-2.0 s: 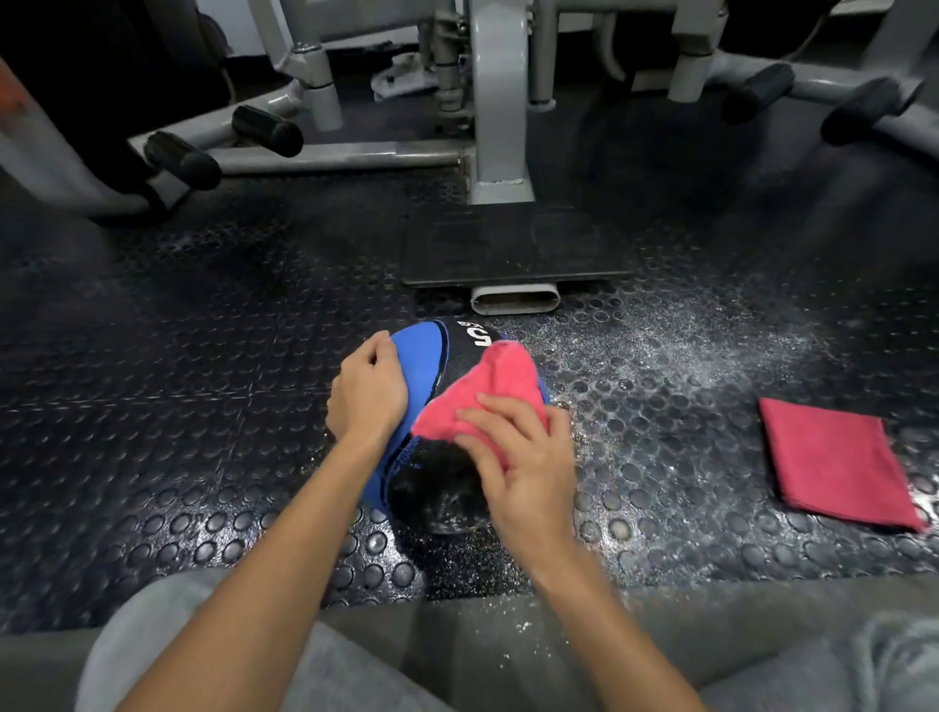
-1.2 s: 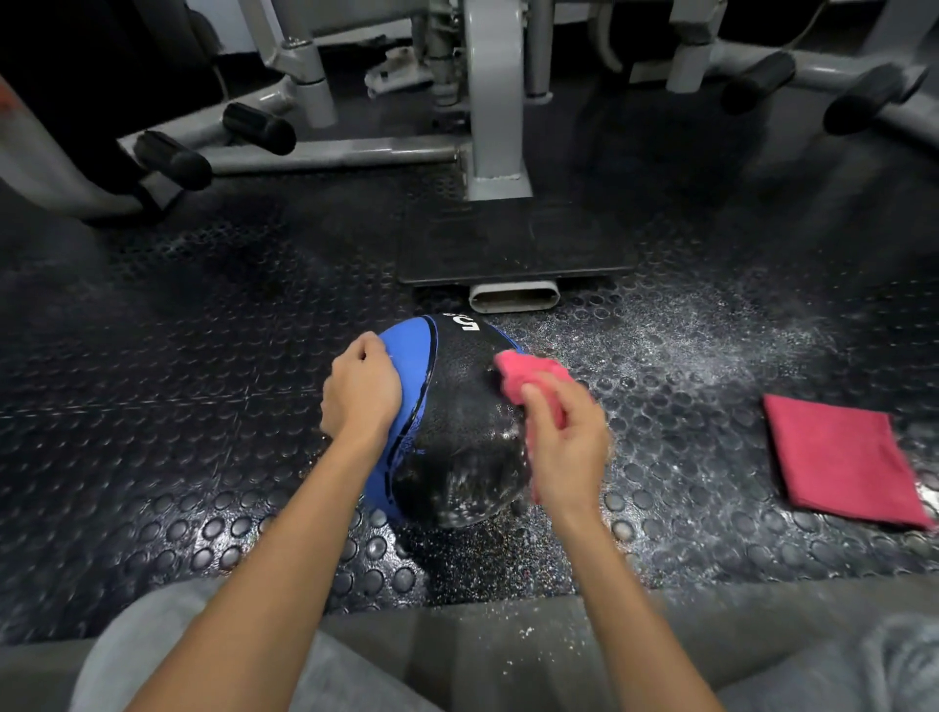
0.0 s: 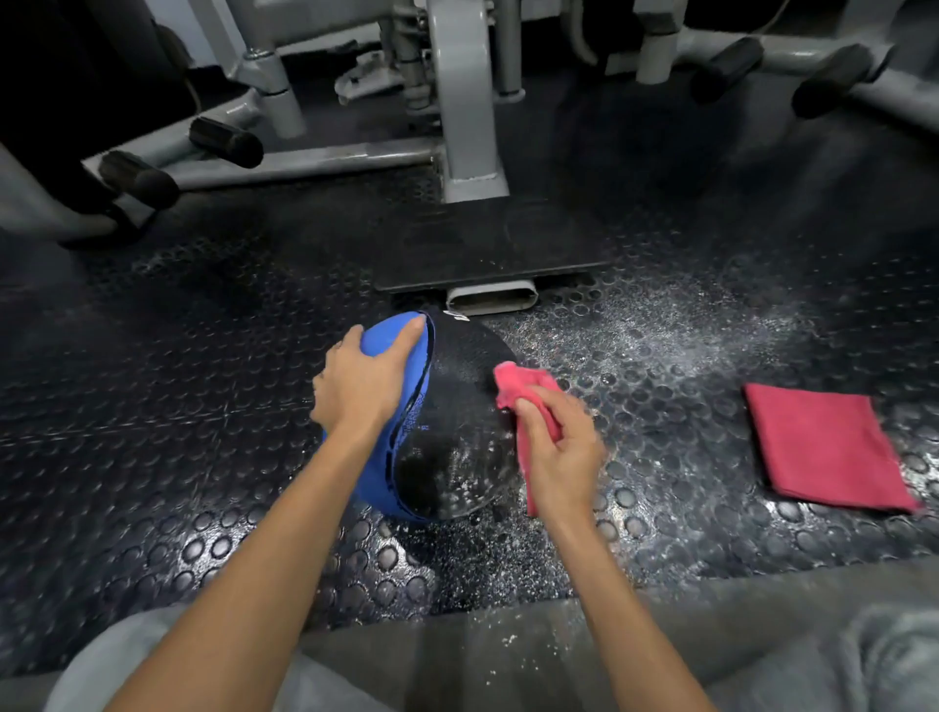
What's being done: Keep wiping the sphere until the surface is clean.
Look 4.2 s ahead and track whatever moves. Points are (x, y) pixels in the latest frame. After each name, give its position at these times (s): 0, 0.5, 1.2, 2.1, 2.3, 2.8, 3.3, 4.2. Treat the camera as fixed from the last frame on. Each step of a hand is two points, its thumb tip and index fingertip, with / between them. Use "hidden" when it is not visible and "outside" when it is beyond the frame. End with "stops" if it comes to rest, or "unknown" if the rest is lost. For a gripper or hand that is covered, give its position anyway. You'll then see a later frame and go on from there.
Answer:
blue and black medicine ball: (433, 415) (409, 422) (419, 438) (342, 443) (333, 443) (356, 420) (335, 431) (345, 428)
crumpled pink cloth: (528, 404) (431, 366) (484, 358) (410, 353) (324, 365) (377, 323) (336, 344) (405, 444)
left hand: (411, 314)/(354, 321) (365, 333)/(330, 333) (377, 365)/(340, 348) (280, 350)/(287, 348) (275, 360)/(280, 349) (325, 304)/(311, 312) (296, 332)/(293, 326) (307, 325)/(293, 321)
right hand: (521, 397)/(519, 380) (407, 392)/(401, 382) (474, 333)/(466, 329) (390, 328)/(388, 330) (296, 375)/(304, 348) (350, 315)/(357, 297) (303, 344)/(305, 320) (388, 464)/(402, 420)

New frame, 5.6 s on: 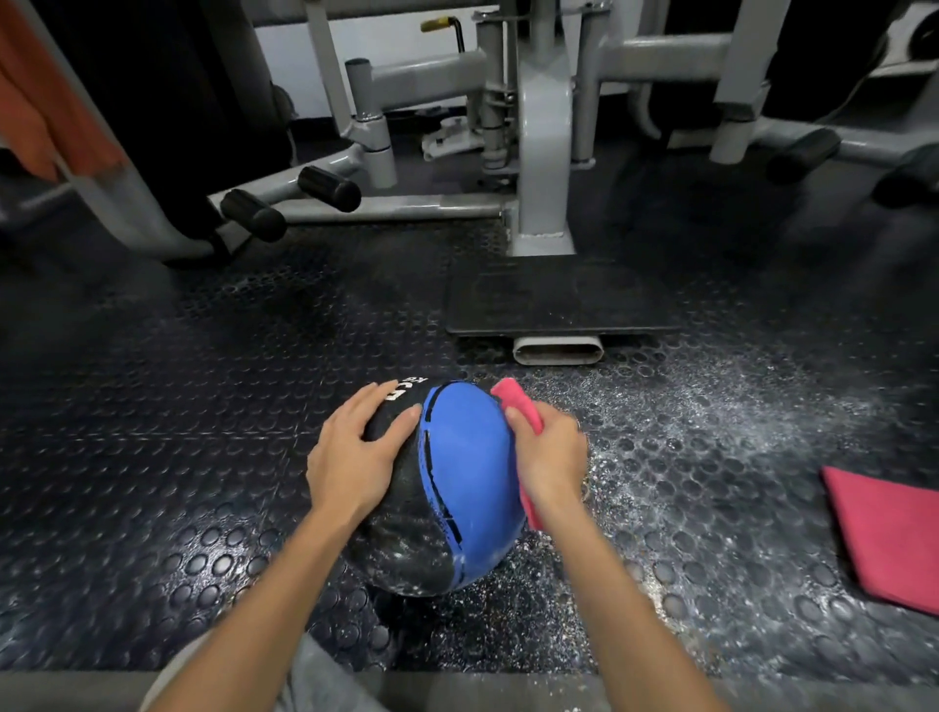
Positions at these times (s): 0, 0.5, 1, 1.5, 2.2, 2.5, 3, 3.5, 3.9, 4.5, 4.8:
blue and black medicine ball: (428, 486) (434, 485) (476, 469) (498, 448) (509, 438) (515, 431) (512, 432) (512, 456) (485, 490) (466, 492) (455, 483)
crumpled pink cloth: (522, 426) (483, 400) (568, 421) (596, 437) (536, 428) (585, 371) (563, 365) (660, 476) (533, 431) (562, 434) (523, 412)
left hand: (415, 402)/(399, 376) (416, 399)/(399, 376) (455, 399)/(459, 375) (460, 356)/(477, 343) (483, 355)/(495, 337) (506, 344)/(513, 331) (488, 347)/(495, 335) (472, 391)/(479, 371) (459, 395)/(451, 375) (410, 401)/(416, 384) (405, 391)/(411, 376)
right hand: (511, 407)/(507, 407) (469, 399)/(469, 395) (559, 378)/(545, 385) (600, 405)/(582, 419) (522, 451)/(518, 422) (582, 364)/(579, 346) (563, 360)/(560, 342) (650, 465)/(658, 445) (538, 446)/(519, 414) (557, 410)/(541, 398) (498, 382)/(489, 370)

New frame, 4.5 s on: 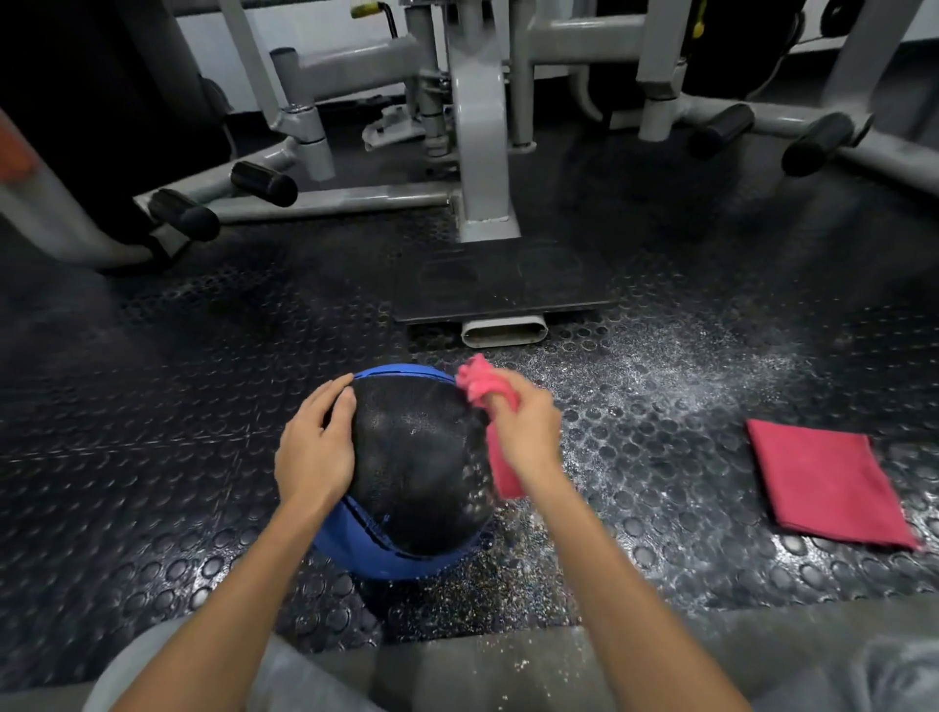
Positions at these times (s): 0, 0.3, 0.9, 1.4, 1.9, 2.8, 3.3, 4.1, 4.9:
blue and black medicine ball: (405, 471) (395, 463) (399, 451) (399, 446) (400, 443) (397, 448) (397, 446) (416, 451) (462, 492)
crumpled pink cloth: (491, 407) (454, 389) (475, 386) (500, 431) (499, 459) (495, 461) (475, 427) (420, 368) (604, 465)
left hand: (342, 388)/(350, 372) (339, 379)/(346, 364) (342, 360)/(348, 354) (346, 351)/(353, 351) (343, 352)/(348, 349) (313, 383)/(324, 378) (336, 370)/(320, 363) (387, 385)/(368, 369) (415, 447)/(402, 394)
right hand: (487, 385)/(468, 374) (427, 363)/(420, 353) (455, 360)/(449, 358) (497, 404)/(489, 400) (497, 439)/(489, 427) (494, 425)/(480, 428) (474, 419)/(472, 397) (385, 359)/(364, 358) (607, 418)/(588, 422)

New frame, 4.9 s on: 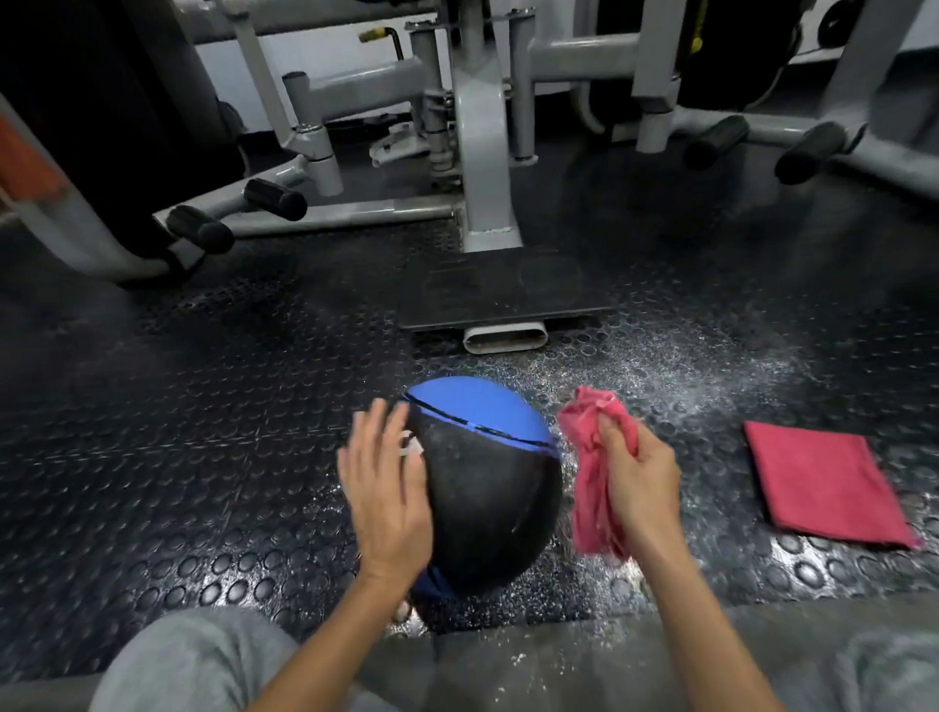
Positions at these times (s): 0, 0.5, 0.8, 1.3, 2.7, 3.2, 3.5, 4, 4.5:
blue and black medicine ball: (458, 486) (471, 485) (485, 482) (497, 466) (448, 507) (429, 494) (435, 489) (468, 482) (461, 460)
crumpled pink cloth: (596, 461) (482, 478) (478, 371) (486, 354) (520, 453) (455, 467) (513, 429) (557, 432) (562, 457)
left hand: (413, 442)/(402, 394) (382, 420)/(381, 412) (413, 405)/(417, 389) (427, 387)/(426, 372) (437, 435)/(443, 397) (399, 408)/(416, 388) (400, 402)/(427, 380) (444, 388)/(461, 372) (418, 360)/(436, 350)
right hand: (598, 416)/(580, 420) (471, 501)/(452, 460) (460, 368)/(457, 365) (479, 351)/(466, 347) (499, 447)/(492, 421) (407, 484)/(387, 458) (498, 425)/(479, 409) (541, 414)/(519, 414) (552, 416)/(538, 412)

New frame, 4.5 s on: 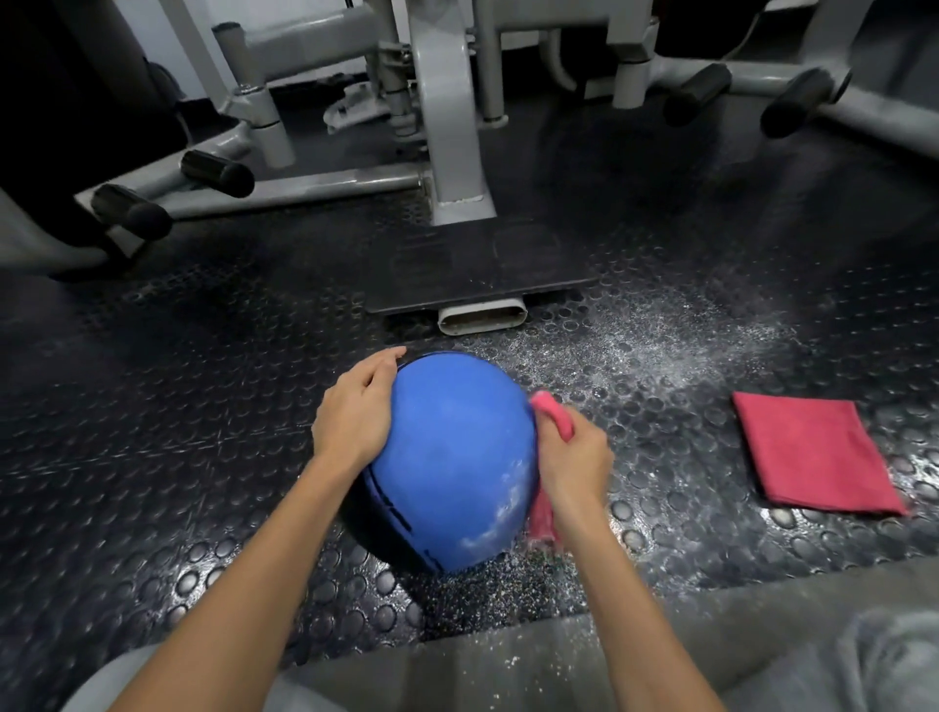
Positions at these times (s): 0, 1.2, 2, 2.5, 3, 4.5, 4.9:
blue and black medicine ball: (439, 461) (417, 427) (411, 423) (406, 414) (404, 411) (452, 491) (406, 504)
crumpled pink cloth: (549, 451) (523, 448) (478, 374) (459, 389) (458, 378) (499, 421) (594, 478)
left hand: (384, 354)/(404, 340) (381, 345)/(379, 328) (372, 336)/(366, 322) (352, 331)/(349, 326) (342, 332)/(348, 329) (394, 402)/(394, 374) (324, 420)/(345, 398)
right hand: (536, 406)/(521, 403) (519, 404)/(510, 392) (472, 368)/(448, 358) (448, 403)/(431, 382) (449, 379)/(433, 357) (479, 420)/(471, 410) (571, 417)/(569, 400)

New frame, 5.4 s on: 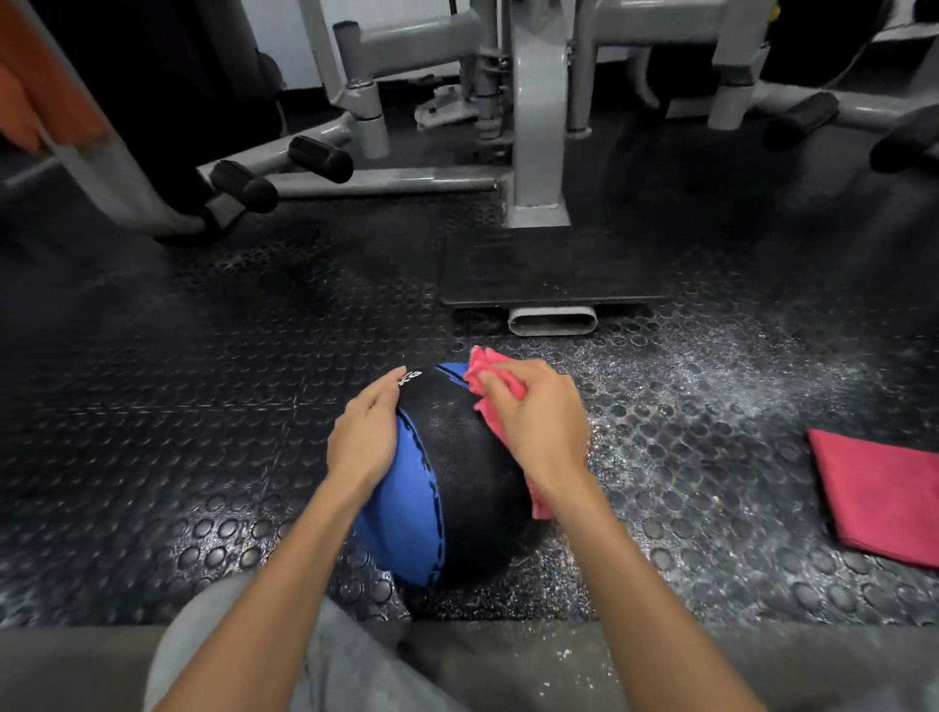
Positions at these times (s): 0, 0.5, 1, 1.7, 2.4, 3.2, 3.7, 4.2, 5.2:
blue and black medicine ball: (448, 474) (462, 478) (469, 465) (456, 423) (479, 416) (477, 392) (470, 378) (426, 432) (450, 444)
crumpled pink cloth: (500, 399) (514, 404) (600, 421) (493, 371) (548, 402) (514, 410) (548, 433) (528, 452) (538, 411)
left hand: (389, 379)/(408, 362) (414, 371)/(434, 358) (467, 401)/(467, 369) (467, 340)/(471, 321) (482, 314)/(475, 308) (476, 305)/(463, 292) (446, 285)/(428, 294) (383, 333)/(377, 328) (418, 371)/(409, 346)
right hand: (480, 363)/(477, 362) (488, 377)/(482, 376) (573, 369)/(566, 359) (473, 367)/(472, 363) (536, 394)/(525, 392) (496, 415)/(492, 414) (546, 402)/(543, 406) (531, 400)/(519, 400) (520, 361)/(515, 362)

